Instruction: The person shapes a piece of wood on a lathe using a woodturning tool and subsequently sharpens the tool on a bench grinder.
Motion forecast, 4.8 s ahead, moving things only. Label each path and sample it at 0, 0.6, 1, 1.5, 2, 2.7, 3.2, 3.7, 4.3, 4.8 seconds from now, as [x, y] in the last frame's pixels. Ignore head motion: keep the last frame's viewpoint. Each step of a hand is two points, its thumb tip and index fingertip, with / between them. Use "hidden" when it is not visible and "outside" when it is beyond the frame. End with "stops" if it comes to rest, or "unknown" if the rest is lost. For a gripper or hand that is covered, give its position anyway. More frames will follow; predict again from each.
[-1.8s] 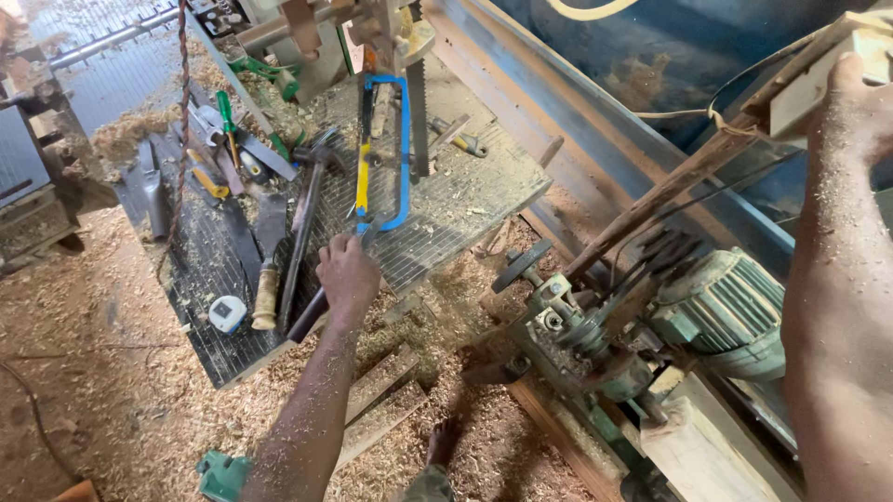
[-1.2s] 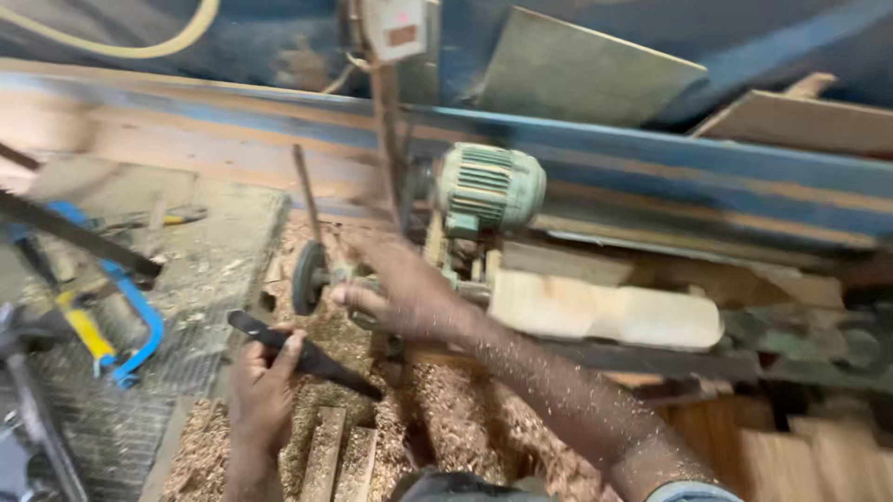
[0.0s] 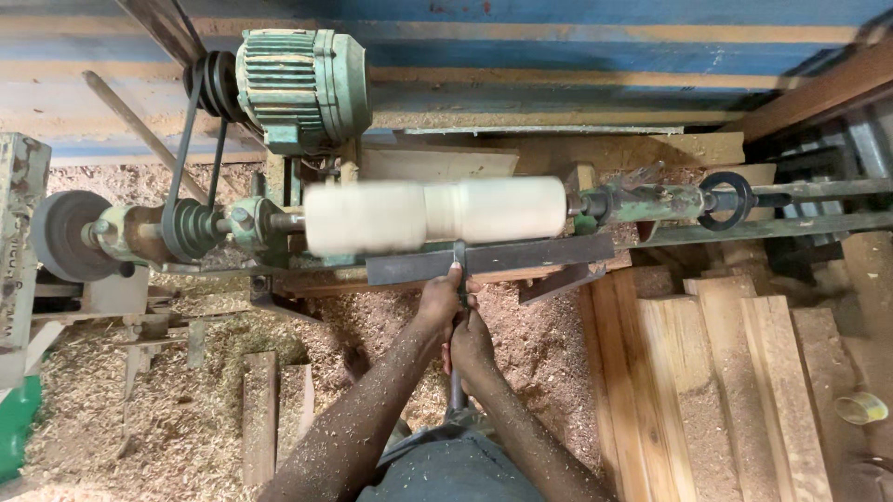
left hand: [455, 267]/[470, 283] [439, 273]/[454, 275] [432, 269]/[454, 282] [433, 265]/[456, 281] [435, 268]/[454, 284] [438, 268]/[455, 279] [440, 268]/[461, 277] [441, 270]/[460, 283] [460, 272]/[476, 280] [458, 268]/[475, 287]

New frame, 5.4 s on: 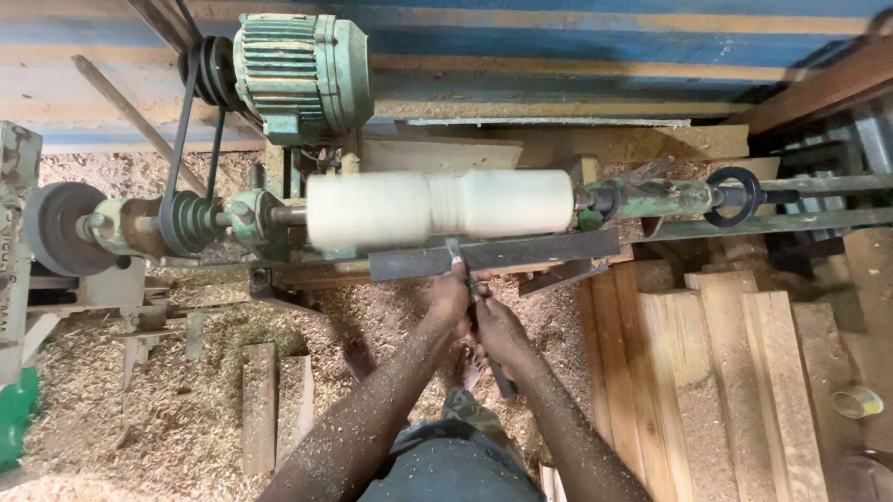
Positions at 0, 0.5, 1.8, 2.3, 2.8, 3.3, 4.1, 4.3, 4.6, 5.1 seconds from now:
flat turning chisel with black handle: [477, 315] [473, 316] [463, 311] [461, 314] [459, 312] [456, 316] [435, 319] [458, 316] [464, 315] [471, 310]
left hand: [456, 263]/[478, 271] [455, 265]/[476, 276] [442, 266]/[462, 277] [443, 268]/[463, 278] [440, 262]/[461, 276] [443, 263]/[462, 273] [435, 260]/[452, 271] [444, 259]/[464, 269] [455, 261]/[475, 273] [444, 262]/[468, 274]
right hand: [482, 299]/[468, 320] [475, 297]/[461, 322] [465, 295]/[457, 324] [461, 299]/[452, 324] [458, 294]/[450, 322] [455, 302]/[445, 326] [433, 305]/[423, 312] [458, 295]/[445, 314] [464, 303]/[452, 322] [470, 291]/[461, 315]

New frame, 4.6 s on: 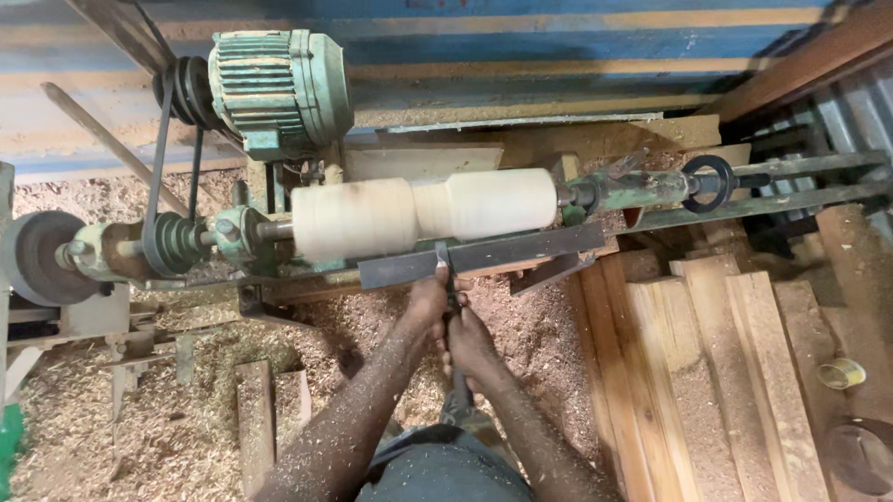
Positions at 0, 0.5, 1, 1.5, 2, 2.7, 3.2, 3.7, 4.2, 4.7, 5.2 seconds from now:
flat turning chisel with black handle: [452, 321] [459, 315] [459, 322] [482, 312] [459, 325] [489, 333] [452, 285] [453, 265] [454, 308] [445, 317] [461, 318]
left hand: [439, 268]/[460, 278] [428, 270]/[453, 280] [441, 269]/[462, 287] [445, 264]/[469, 274] [449, 269]/[468, 288] outside outside [420, 241]/[403, 266] [443, 276]/[461, 282] [444, 276]/[459, 286] [450, 278]/[463, 279]
right hand: [451, 309]/[440, 328] [455, 296]/[449, 321] [456, 308]/[447, 328] [473, 289]/[475, 316] [456, 314]/[448, 332] [460, 340]/[466, 311] [441, 319]/[455, 300] [425, 287]/[441, 272] [444, 307]/[443, 309] [446, 309]/[435, 320] [460, 303]/[452, 322]

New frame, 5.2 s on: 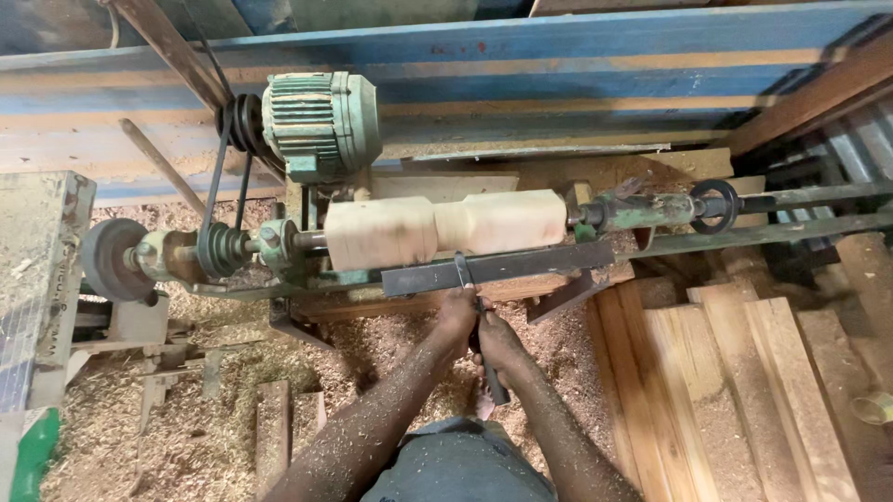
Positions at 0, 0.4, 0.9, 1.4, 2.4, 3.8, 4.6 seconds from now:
flat turning chisel with black handle: [480, 326] [479, 322] [459, 329] [508, 351] [507, 358] [373, 205] [356, 338]
pale wooden workpiece: [445, 226] [445, 226] [445, 226] [455, 215] [451, 214] [466, 217] [477, 213]
left hand: [470, 288]/[483, 291] [465, 286]/[477, 289] [461, 289]/[470, 301] [454, 242]/[457, 194] [378, 235]/[370, 208] [396, 219]/[370, 211] [295, 320]/[316, 305]
right hand: [479, 310]/[471, 329] [479, 307]/[470, 328] [457, 325]/[451, 334] [490, 363]/[500, 361] [492, 376]/[504, 366] [577, 231]/[573, 199] [401, 329]/[376, 298]

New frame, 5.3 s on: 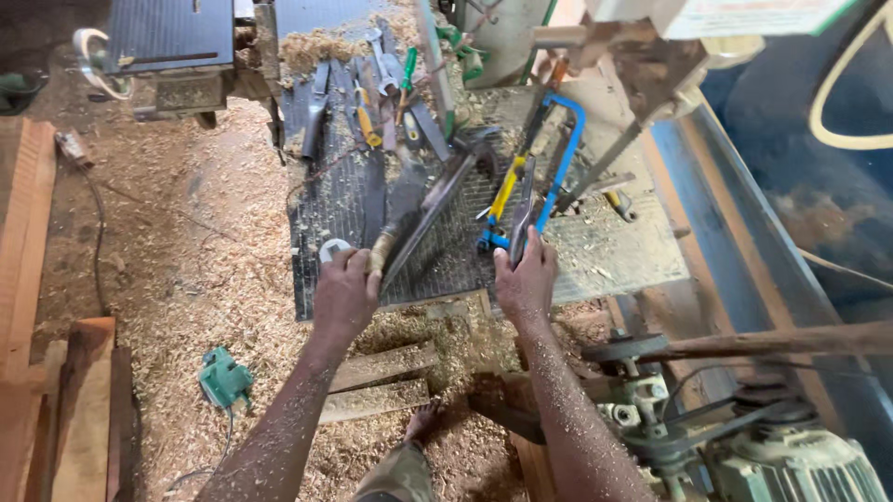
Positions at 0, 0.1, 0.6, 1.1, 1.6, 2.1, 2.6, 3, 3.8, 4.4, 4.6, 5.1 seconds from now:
flat turning chisel with black handle: [522, 223] [505, 201] [547, 169] [547, 169] hidden hidden hidden hidden hidden hidden hidden hidden
dark steel turning gouge: [374, 198] [374, 198] [403, 183] [462, 291] [536, 426] outside outside outside outside outside outside outside
wide chisel with wooden handle: [395, 223] [396, 211] [452, 212] [442, 188] hidden hidden hidden hidden hidden hidden hidden hidden
left hand: [378, 276]/[365, 255] [387, 269]/[372, 252] [405, 177]/[393, 164] [487, 177]/[469, 160] [640, 404]/[634, 394] outside outside outside outside outside outside outside
right hand: [498, 253]/[527, 232] [472, 234]/[492, 212] [454, 277]/[456, 266] outside outside outside outside outside outside outside outside outside

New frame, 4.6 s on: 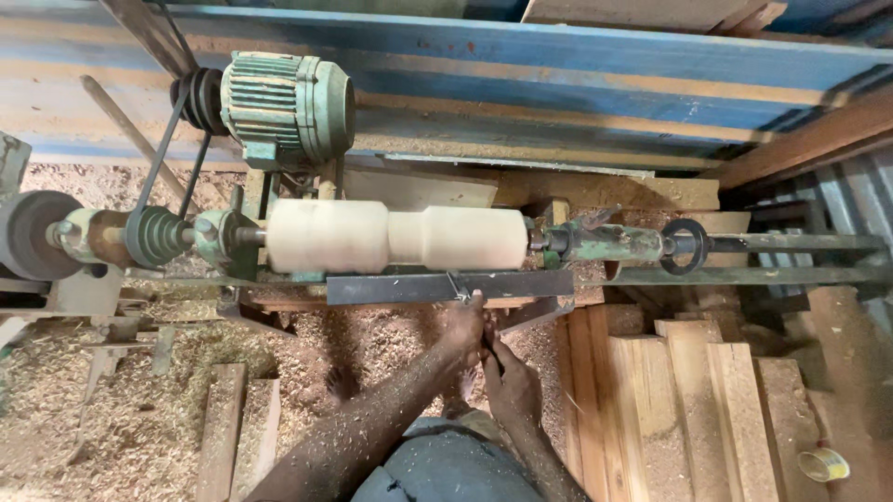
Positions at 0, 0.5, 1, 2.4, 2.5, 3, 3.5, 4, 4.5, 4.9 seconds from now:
dark steel turning gouge: [480, 328] [470, 323] [463, 324] [471, 324] [470, 325] [462, 326] [468, 327] [489, 331] [481, 330] [477, 327]
left hand: [478, 297]/[485, 311] [470, 295]/[476, 311] [463, 296]/[473, 307] [469, 302]/[477, 311] [467, 302]/[475, 312] [463, 299]/[470, 309] [473, 297]/[481, 308] [486, 300]/[495, 310] [479, 294]/[484, 300] [472, 293]/[476, 294]

